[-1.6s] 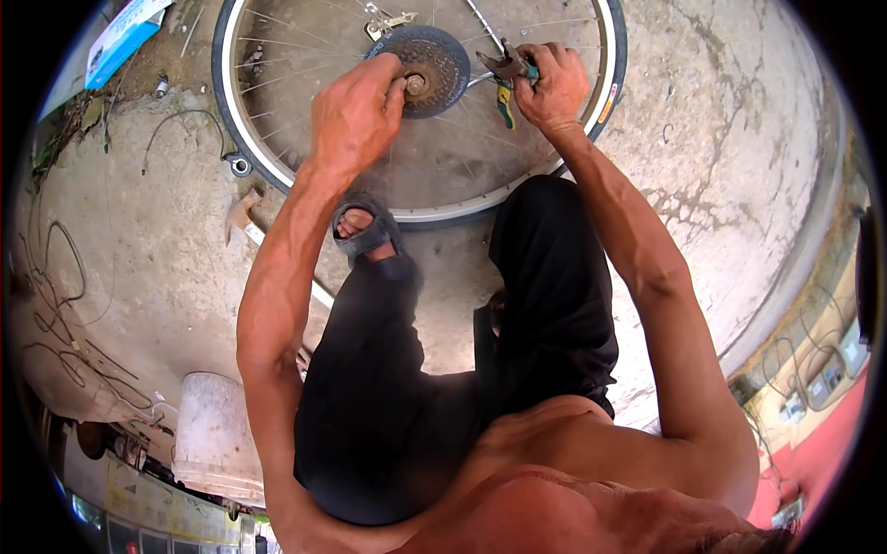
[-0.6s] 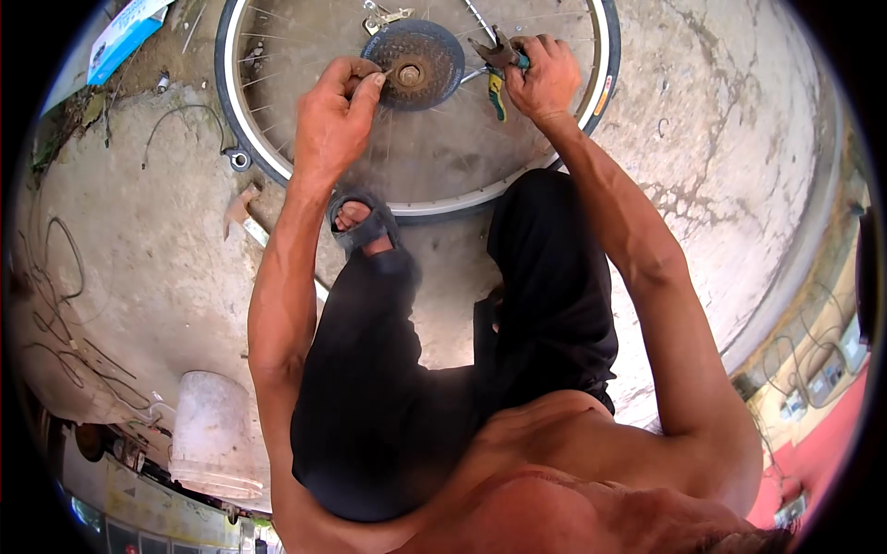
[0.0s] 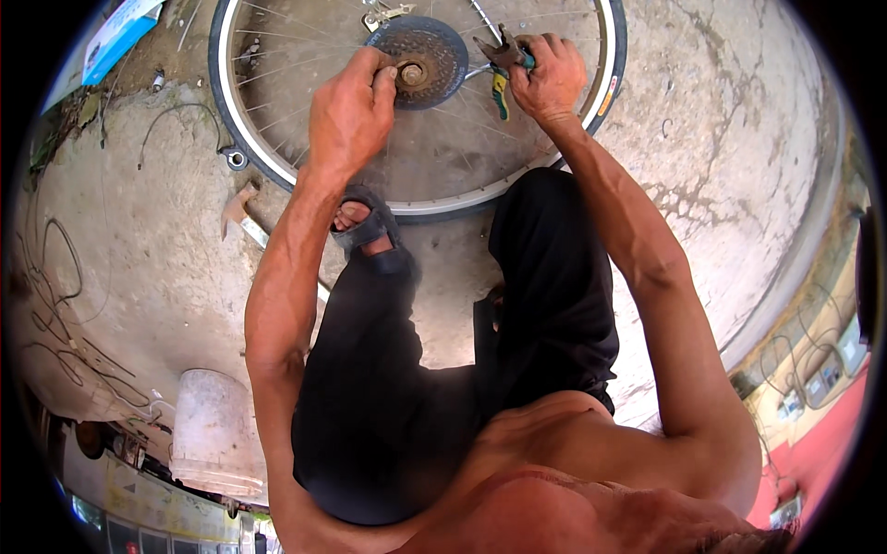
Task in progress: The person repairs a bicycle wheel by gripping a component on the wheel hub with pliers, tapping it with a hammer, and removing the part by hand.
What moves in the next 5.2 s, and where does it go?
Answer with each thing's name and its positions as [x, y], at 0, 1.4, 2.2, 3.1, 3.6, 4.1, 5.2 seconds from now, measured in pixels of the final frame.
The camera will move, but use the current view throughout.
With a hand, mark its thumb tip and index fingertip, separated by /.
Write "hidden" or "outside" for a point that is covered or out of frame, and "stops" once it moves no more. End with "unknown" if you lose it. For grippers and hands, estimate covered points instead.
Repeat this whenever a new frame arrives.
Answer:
pliers with yellow-green handles: [513, 57] [513, 55] [516, 58] [513, 59] [514, 53] [512, 49] [556, 130]
small metal punch: [399, 65] [400, 40] [405, 66] [405, 67] [410, 63] [357, 76] [347, 148]
left hand: [390, 70]/[386, 63] [387, 45]/[385, 44] [397, 85]/[395, 77] [397, 75]/[390, 73] [404, 70]/[402, 61] [340, 89]/[348, 85] [346, 160]/[356, 142]
right hand: [512, 60]/[518, 42] [519, 62]/[519, 42] [514, 62]/[518, 45] [514, 62]/[517, 44] [513, 59]/[516, 43] [515, 52]/[519, 38] [542, 140]/[527, 130]

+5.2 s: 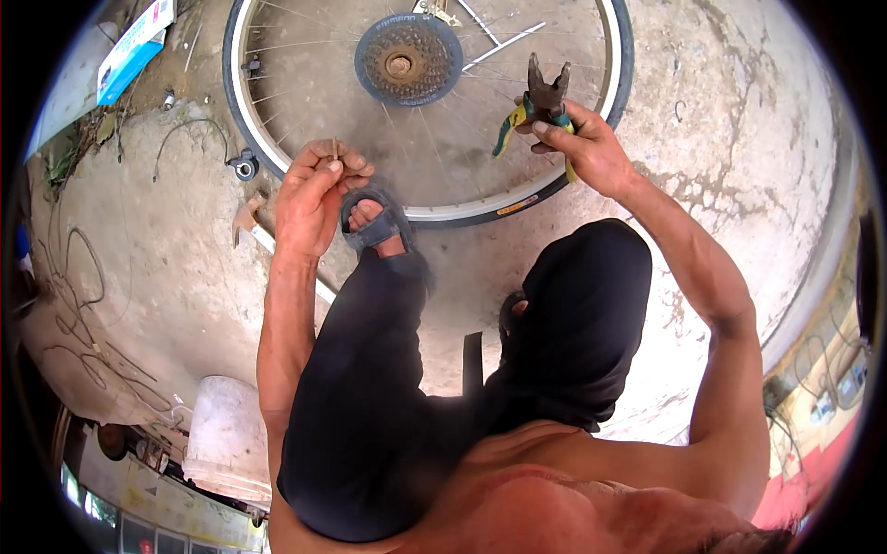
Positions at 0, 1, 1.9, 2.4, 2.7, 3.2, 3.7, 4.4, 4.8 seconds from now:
pliers with yellow-green handles: [550, 114] [446, 201] [492, 38] [462, 35] [461, 33] [466, 34] [469, 33] [475, 40] [460, 27]
rusty claw hammer: [263, 237] [263, 237] [263, 237] [263, 237] [263, 237] [272, 246] [266, 242] [261, 76] [282, 124]
small metal punch: [335, 151] [405, 139] [412, 8] [392, 35] [391, 40] [396, 41] [400, 38] [407, 45] [393, 41]
left hand: [334, 162]/[344, 144] [394, 153]/[391, 141] [380, 176]/[372, 153] [376, 185]/[372, 164] [370, 186]/[370, 168] [288, 233]/[263, 241] [276, 230]/[278, 231] [295, 99]/[280, 93] [310, 132]/[312, 138]
right hand: [535, 125]/[521, 118] [455, 275]/[433, 205] [533, 83]/[506, 23] [526, 47]/[479, 7] [527, 35]/[475, 2] [529, 32]/[477, 2] [529, 26]/[473, 2] [532, 34]/[480, 12] [516, 16]/outside

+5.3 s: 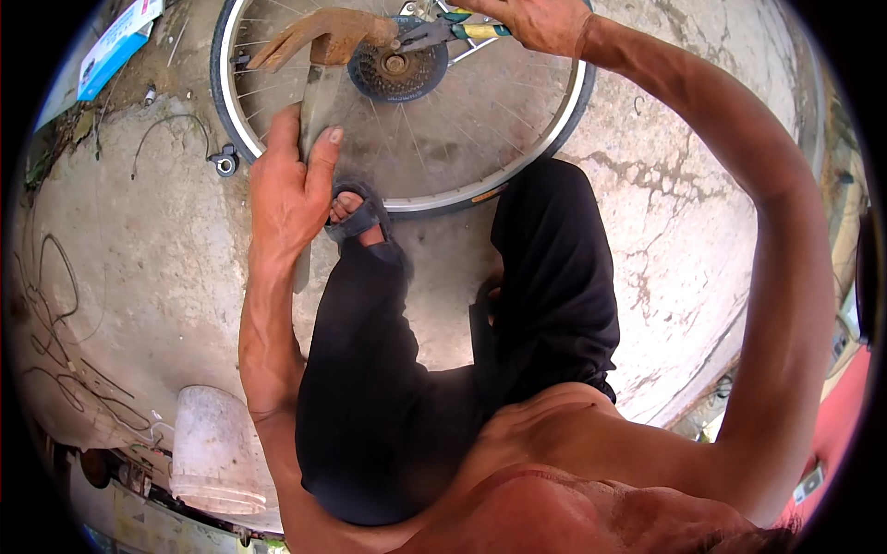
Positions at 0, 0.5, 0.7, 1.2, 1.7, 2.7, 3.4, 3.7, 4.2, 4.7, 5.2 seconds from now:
pliers with yellow-green handles: [453, 29] [454, 28] [456, 29] [454, 28] [453, 29] [462, 37] [450, 33] [455, 35] [454, 31] [459, 40] [449, 49]
rusty claw hammer: [319, 97] [329, 83] [297, 60] [273, 29] [232, 24] [304, 50] [274, 105] [271, 106] [319, 82] [282, 55] [306, 71]
small metal punch: [395, 46] [396, 43] [396, 42] [395, 37] [391, 41] [400, 43] [389, 41] [392, 45] [395, 45] [398, 45] [366, 52]
left hand: [332, 127]/[316, 124] [322, 112]/[296, 107] [308, 93]/[282, 91] [292, 66]/[275, 79] [286, 75]/[261, 75] [309, 74]/[290, 80] [298, 122]/[294, 125] [297, 125]/[294, 129] [322, 103]/[308, 122] [305, 78]/[289, 100] [336, 76]/[327, 71]
right hand: [499, 17]/outside [497, 17]/outside [497, 19]/outside [499, 24]/[461, 2] [499, 23]/[463, 5] [509, 31]/[474, 11] [500, 31]/[463, 4] [505, 33]/[466, 4] [505, 34]/[471, 3] [508, 39]/[478, 12] [485, 76]/[454, 26]

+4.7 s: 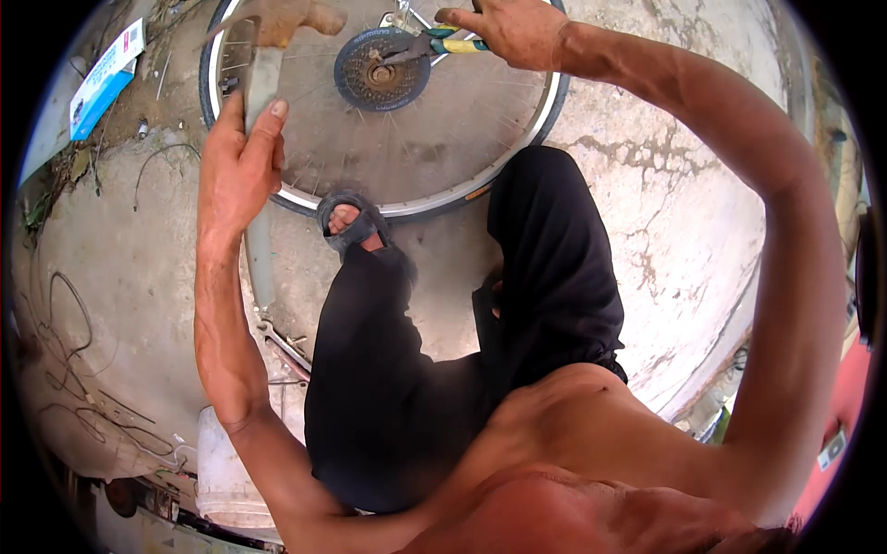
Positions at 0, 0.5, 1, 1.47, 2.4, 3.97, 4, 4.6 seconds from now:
pliers with yellow-green handles: [434, 44] [424, 55] [426, 66] [444, 43] [429, 38] [419, 34] stops
rusty claw hammer: [263, 83] [288, 95] [302, 85] [300, 98] [294, 115] [281, 55] [267, 44] [249, 92]
small metal punch: [376, 57] [345, 67] [343, 66] [388, 42] [378, 51] stops
left hand: [289, 100]/[277, 122] [318, 95]/[309, 91] [340, 85]/[320, 76] [327, 104]/[315, 106] [312, 125]/[305, 126] [298, 68]/[268, 82] [287, 60]/[261, 77] [268, 93]/[265, 113]
right hand: [480, 38]/[448, 15] [462, 77]/[426, 33] [453, 105]/[424, 65] [503, 60]/[456, 21] [478, 29]/[437, 10] [472, 24]/[445, 14] [474, 23]/[447, 14] [476, 31]/[435, 9]

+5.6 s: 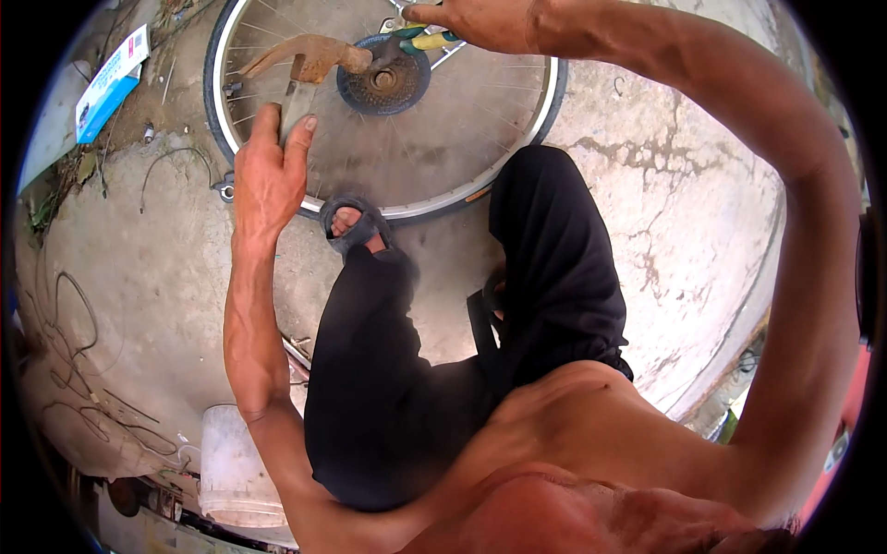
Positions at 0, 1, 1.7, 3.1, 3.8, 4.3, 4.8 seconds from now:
pliers with yellow-green handles: [405, 42] [411, 38] [414, 44] [421, 37] [422, 40] [421, 43] [462, 51]
rusty claw hammer: [297, 108] [240, 105] [256, 124] [221, 76] [252, 80] [208, 81] [235, 149]
small metal punch: hidden [365, 57] [366, 62] [372, 49] [373, 49] [371, 53] [401, 52]
left hand: [306, 118]/[280, 131] [273, 97]/[261, 113] [273, 119]/[274, 136] [265, 80]/[250, 107] [279, 85]/[260, 111] [266, 69]/[254, 90] [259, 140]/[258, 155]
right hand: [449, 26]/[421, 18] [461, 24]/[431, 13] [464, 33]/[427, 15] [469, 24]/[436, 12] [469, 34]/[437, 15] [469, 38]/[434, 17] [499, 72]/[473, 36]

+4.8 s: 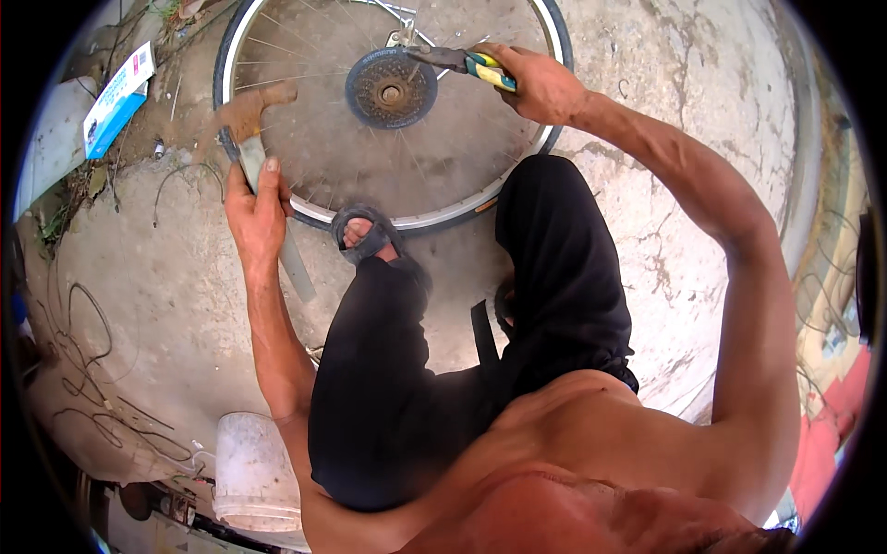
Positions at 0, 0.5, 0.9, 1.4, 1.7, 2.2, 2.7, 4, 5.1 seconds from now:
pliers with yellow-green handles: [471, 64] [539, 49] [520, 57] [522, 55] [520, 56] [520, 51] [522, 55] [520, 52] hidden
rusty claw hammer: [255, 166] [306, 257] stops
small metal punch: [412, 66] [500, 27] [468, 36] [470, 35] [468, 34] [473, 29] [472, 32] [470, 32] hidden
left hand: [277, 156]/[277, 169] [292, 235]/[262, 227] [408, 113]/[395, 69] [405, 110]/[372, 72] [408, 110]/[379, 68] [429, 102]/[388, 65] [426, 98]/[388, 66] [428, 92]/[389, 60] [410, 109]/[368, 69]
right hand: [508, 83]/[481, 48] [539, 65]/[544, 31] [534, 73]/[532, 39] stops

